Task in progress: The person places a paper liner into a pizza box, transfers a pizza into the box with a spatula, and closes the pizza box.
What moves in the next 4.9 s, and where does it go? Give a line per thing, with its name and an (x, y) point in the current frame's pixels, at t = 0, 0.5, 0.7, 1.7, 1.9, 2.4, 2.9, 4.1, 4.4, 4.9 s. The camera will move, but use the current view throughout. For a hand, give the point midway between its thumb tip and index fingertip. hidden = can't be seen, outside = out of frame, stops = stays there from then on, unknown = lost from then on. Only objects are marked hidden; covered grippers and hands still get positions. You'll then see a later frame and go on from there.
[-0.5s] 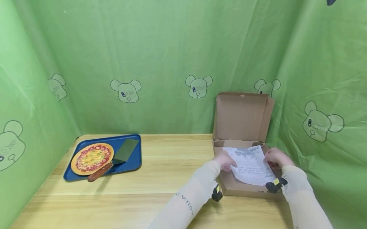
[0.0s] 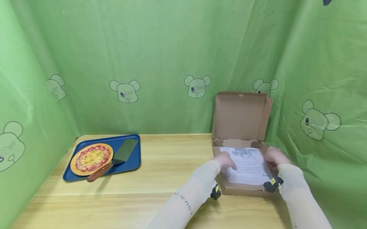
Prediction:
left hand: (241, 164) (239, 153) (239, 148) (240, 159) (243, 155) (248, 170) (245, 179) (227, 157) (214, 153) (190, 149)
right hand: (276, 161) (278, 161) (272, 164) (268, 169) (268, 161) (263, 152) (262, 157) (253, 148) (247, 147) (229, 147)

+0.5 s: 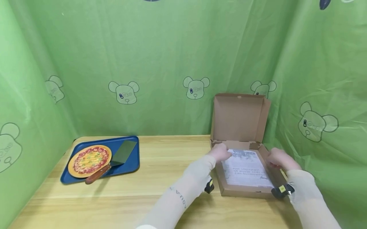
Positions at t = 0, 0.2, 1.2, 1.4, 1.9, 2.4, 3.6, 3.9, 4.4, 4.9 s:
left hand: (238, 154) (238, 149) (239, 160) (242, 157) (246, 172) (244, 180) (226, 158) (212, 154) (189, 151) (171, 148)
right hand: (277, 162) (271, 165) (267, 171) (267, 163) (262, 153) (260, 159) (252, 149) (246, 149) (228, 149) (208, 148)

